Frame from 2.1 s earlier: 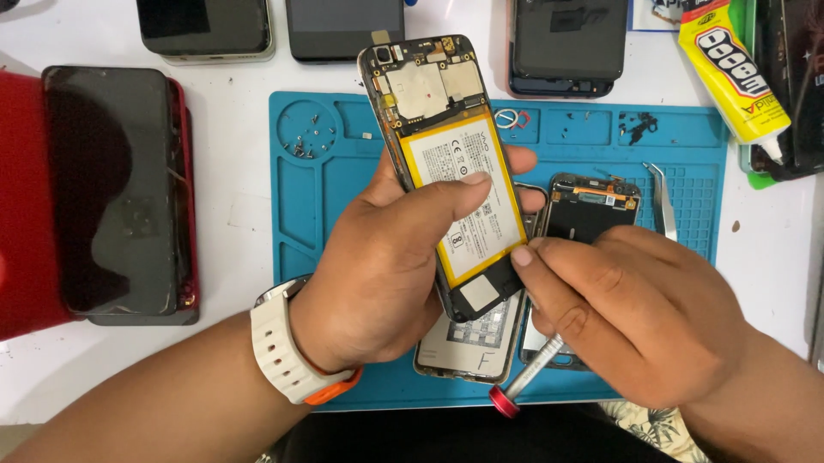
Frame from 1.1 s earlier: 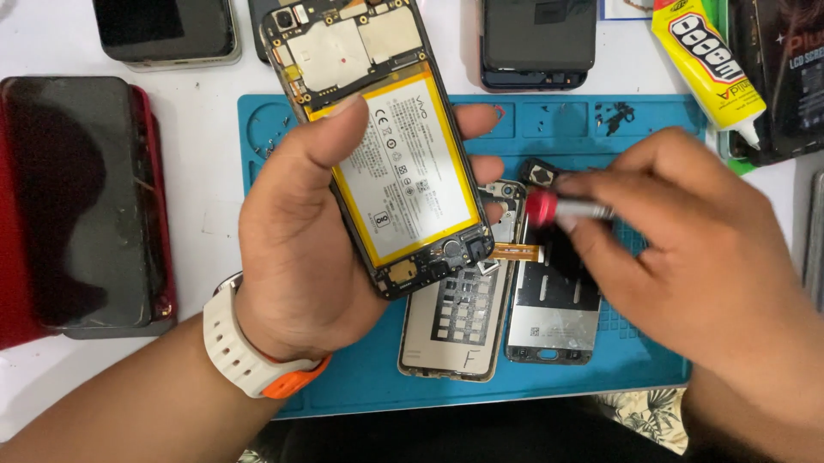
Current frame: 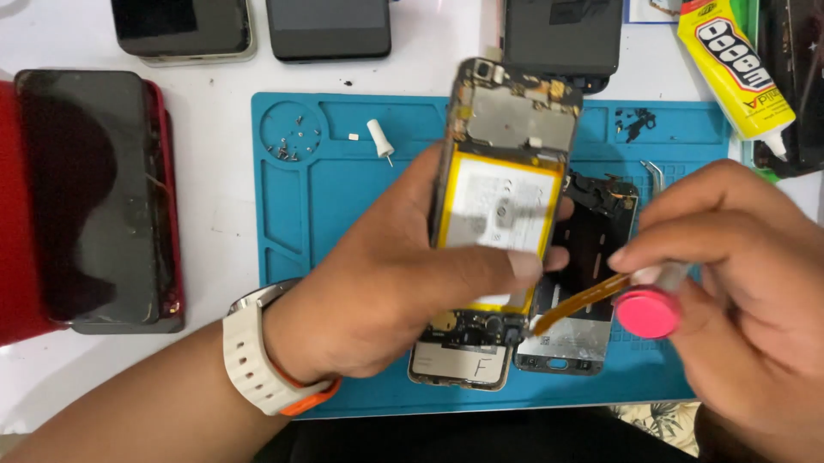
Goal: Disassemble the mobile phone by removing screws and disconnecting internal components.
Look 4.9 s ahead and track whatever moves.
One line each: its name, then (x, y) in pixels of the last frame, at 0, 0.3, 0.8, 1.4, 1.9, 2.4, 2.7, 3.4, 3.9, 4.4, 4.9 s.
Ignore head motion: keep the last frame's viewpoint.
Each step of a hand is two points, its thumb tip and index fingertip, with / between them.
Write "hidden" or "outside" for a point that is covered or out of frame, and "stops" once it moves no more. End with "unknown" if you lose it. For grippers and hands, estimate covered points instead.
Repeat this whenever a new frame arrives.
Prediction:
opened phone with yellow-edged battery: (500, 206) (528, 244) (475, 201) (459, 193) (453, 186) (433, 172) (424, 169) (433, 177) (434, 166) (450, 171) (448, 176)
silver screwdriver with red cap: (663, 286) (631, 310) (589, 369) (581, 368) (569, 364) (550, 344) (555, 336) (574, 352) (596, 337) (592, 352) (586, 352)
orange flex cable: (582, 300) (552, 268) (514, 203) (506, 204) (470, 209) (470, 186) (476, 173) (486, 172) (484, 166) (501, 176) (495, 181)
left hand: (526, 270)/(525, 165) (551, 315)/(551, 197) (519, 268)/(510, 140) (505, 256)/(494, 144) (492, 234)/(482, 137) (476, 211)/(450, 113) (467, 214)/(438, 108) (472, 223)/(450, 109) (463, 213)/(451, 98) (479, 231)/(465, 111) (477, 228)/(466, 116)
right hand: (640, 271)/(612, 254) (586, 258)/(582, 227) (515, 359)/(521, 298) (529, 346)/(521, 304) (527, 344)/(516, 290) (531, 309)/(525, 271) (549, 303)/(536, 257) (567, 288)/(550, 260) (549, 298)/(568, 270) (559, 308)/(559, 271) (557, 303)/(548, 271)

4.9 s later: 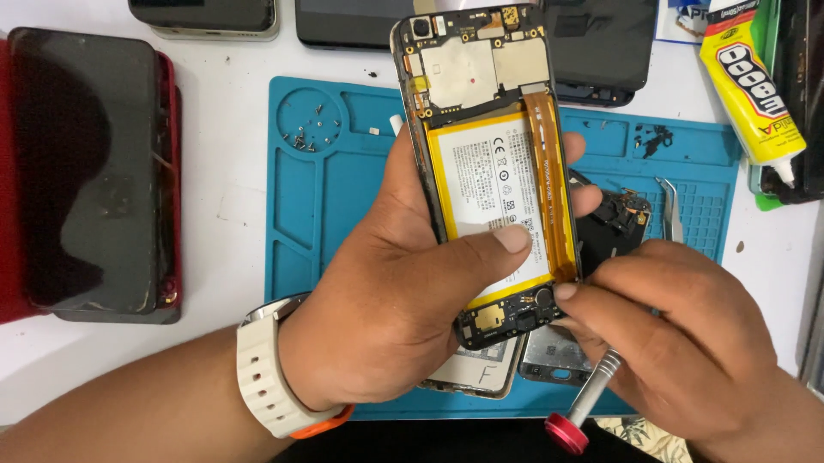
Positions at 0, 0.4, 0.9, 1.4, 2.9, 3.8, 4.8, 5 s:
opened phone with yellow-edged battery: (489, 177) (496, 179) (507, 175) (536, 256) (539, 270) stops
silver screwdriver with red cap: (608, 365) (618, 362) (606, 360) (647, 351) (641, 349) (622, 347) (611, 344) (614, 341)
orange flex cable: (550, 186) (558, 190) (564, 200) (585, 265) (582, 280) (566, 277) stops
left hand: (522, 234)/(510, 116) (526, 239)/(520, 121) (532, 239)/(534, 123) (572, 277)/(607, 195) (560, 246)/(612, 197) (554, 236)/(601, 186) (544, 239)/(596, 216) (544, 243)/(599, 212)
right hand: (577, 314)/(572, 281) (581, 330)/(582, 292) (554, 352)/(583, 297) (599, 298)/(627, 227) (573, 295)/(617, 220) (574, 295)/(586, 230) (571, 287)/(576, 226) (567, 291)/(571, 225)

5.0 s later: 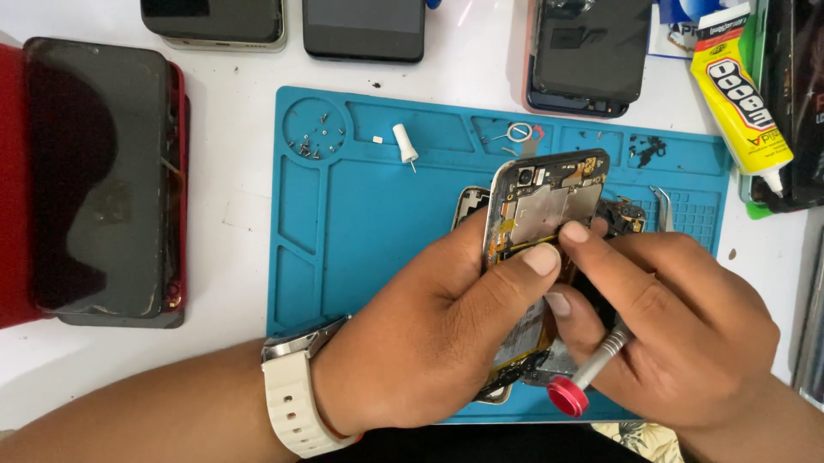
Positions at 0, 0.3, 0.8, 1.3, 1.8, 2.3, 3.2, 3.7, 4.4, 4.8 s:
opened phone with yellow-edged battery: (536, 273) (533, 273) (527, 279) (465, 196) (436, 172) (427, 176) (536, 291) (535, 312) (524, 278) (449, 205)
silver screwdriver with red cap: (613, 343) (614, 344) (616, 343) (699, 191) (703, 206) (690, 195) stops
orange flex cable: (563, 280) (562, 278) (541, 245) (519, 210) (488, 172) (483, 174) (571, 319) (573, 335) (559, 296) (498, 214)
silver metal motherboard cover: hidden hidden hidden (551, 267) (551, 267) (543, 263) (624, 241) (582, 241) (697, 199) (512, 333)
left hand: (545, 248)/(597, 219) (543, 247)/(595, 214) (540, 255)/(590, 212) (436, 104)/(522, 91) (379, 78)/(466, 54) (368, 79)/(467, 58) (514, 197)/(597, 196) (529, 214)/(624, 263) (494, 180)/(581, 197) (392, 94)/(501, 115)
right hand: (567, 295)/(570, 232) (567, 294)/(574, 231) (564, 299)/(566, 231) (699, 200)/(692, 168) (698, 198)/(702, 158) (534, 281)/(555, 232) (703, 240)/(703, 208) (634, 238)/(648, 218) (792, 193)/(764, 178) (532, 317)/(527, 306)

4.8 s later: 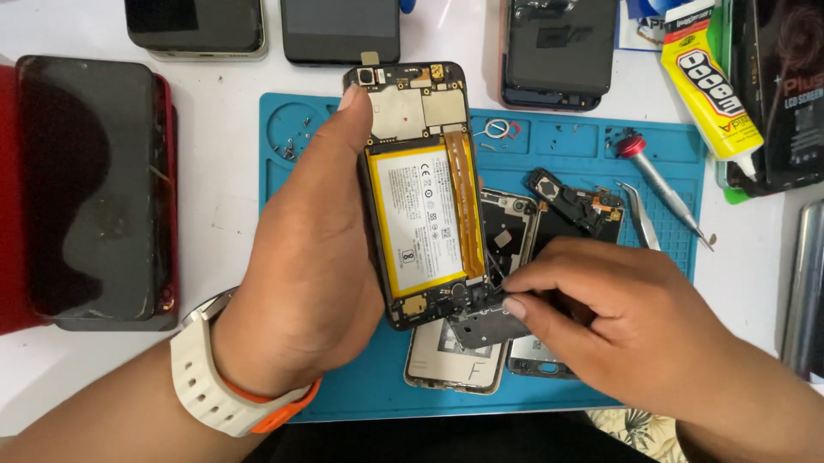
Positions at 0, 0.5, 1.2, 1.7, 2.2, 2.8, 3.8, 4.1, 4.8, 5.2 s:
opened phone with yellow-edged battery: (418, 195) (468, 254) (466, 256) (473, 262) (513, 293) (514, 298) (507, 286) (503, 289) (524, 280) (523, 269)
silver screwdriver with red cap: (663, 189) (667, 166) (682, 120) (700, 148) (642, 212) (635, 219) (628, 219) (642, 234) (676, 254) (681, 247)
orange flex cable: (465, 202) (506, 273) (499, 272) (509, 280) (546, 310) (546, 310) (532, 297) (533, 300) (538, 299) (538, 289)
silver metal motherboard cover: (492, 320) (524, 309) (524, 309) hidden hidden hidden hidden hidden hidden hidden
left hand: (356, 92)/(464, 108) (448, 156)/(520, 179) (453, 156)/(525, 183) (455, 158)/(546, 175) (454, 181)/(572, 158) (464, 199)/(583, 203) (473, 193)/(584, 186) (466, 186)/(580, 195) (501, 246)/(554, 196) (514, 253)/(555, 171)
right hand: (512, 304)/(506, 293) (671, 181)/(693, 168) (646, 115)/(652, 114) (721, 140)/(690, 130) (644, 223)/(605, 227) (638, 226)/(610, 218) (641, 226)/(615, 214) (683, 237)/(646, 226) (721, 248)/(674, 238) (711, 227)/(707, 114)

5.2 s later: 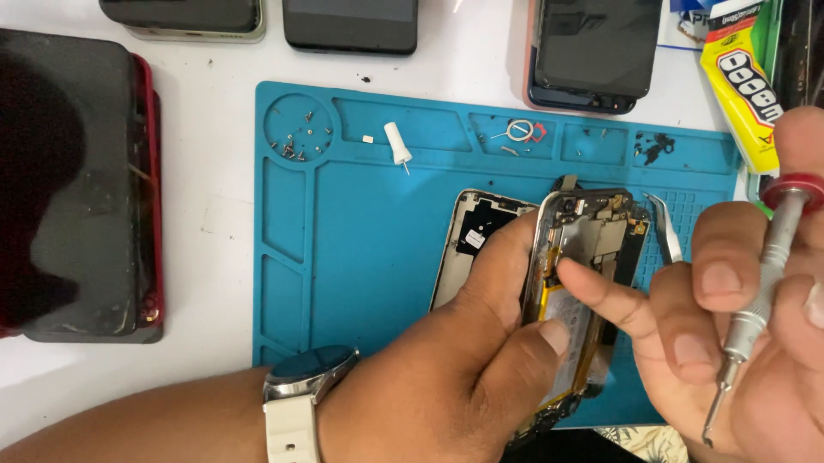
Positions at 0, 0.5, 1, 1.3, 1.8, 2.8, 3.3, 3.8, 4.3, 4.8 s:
opened phone with yellow-edged battery: (573, 315) (571, 306) (592, 320) (585, 312) (585, 317) (576, 329) (583, 345) stops
silver screwdriver with red cap: (760, 298) (768, 310) (751, 299) (769, 299) (757, 309) (746, 278) (761, 285) (719, 291) (714, 287) (706, 281)
orange flex cable: (591, 341) (602, 350) (611, 358) (602, 345) (600, 357) (601, 362) (607, 376) (610, 368) stops
left hand: (572, 305)/(608, 196) (576, 357)/(558, 192) (589, 346)/(616, 214) (585, 325)/(620, 206) (585, 316)/(623, 225) (564, 277)/(619, 236) (576, 294)/(620, 260) (566, 287)/(621, 246) (556, 288)/(592, 244) (562, 287)/(611, 240)
right hand: (791, 274)/(779, 134) (817, 283)/(774, 131) (784, 256)/(719, 126) (813, 259)/(757, 125) (787, 272)/(741, 125) (789, 278)/(705, 304) outside/(757, 263) (741, 309)/(698, 280) (717, 253)/(691, 280) (711, 249)/(674, 288)

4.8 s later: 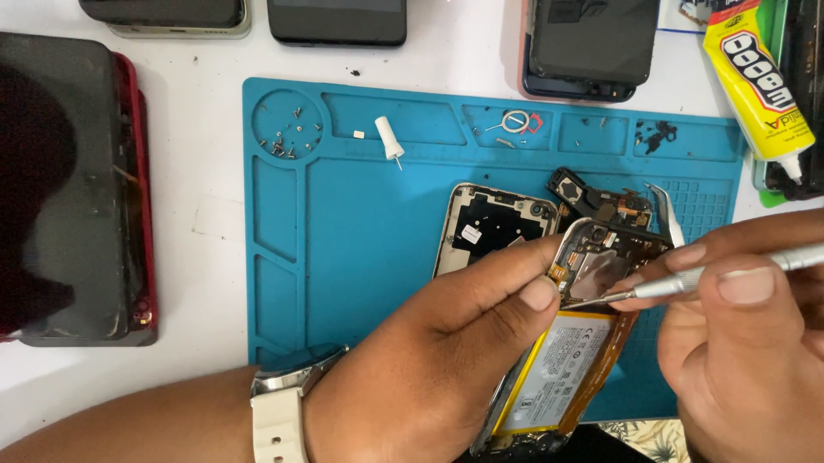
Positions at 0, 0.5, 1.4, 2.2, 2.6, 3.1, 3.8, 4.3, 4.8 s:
opened phone with yellow-edged battery: (577, 341) (576, 340) (555, 335) (557, 329) (556, 331) (553, 332) stops
silver screwdriver with red cap: (708, 275) (708, 265) (713, 273) (706, 348) (714, 343) (715, 347) (706, 334) (694, 326) (694, 344)
orange flex cable: (604, 364) (602, 359) (598, 361) (589, 353) stops
left hand: (553, 286)/(607, 235) (559, 287)/(632, 235) (533, 264)/(599, 240) (523, 249)/(596, 242) (527, 247)/(606, 236) (527, 253)/(589, 264) (527, 248)/(599, 257) (526, 250)/(601, 261) (534, 259)/(611, 254)
right hand: (713, 242)/(675, 283) (722, 231)/(665, 280) (704, 250)/(670, 299) (699, 339)/(676, 297) (677, 342)/(672, 291) (658, 342)/(660, 288) (661, 326)/(643, 277) (640, 324)/(640, 278) (639, 340)/(629, 289)

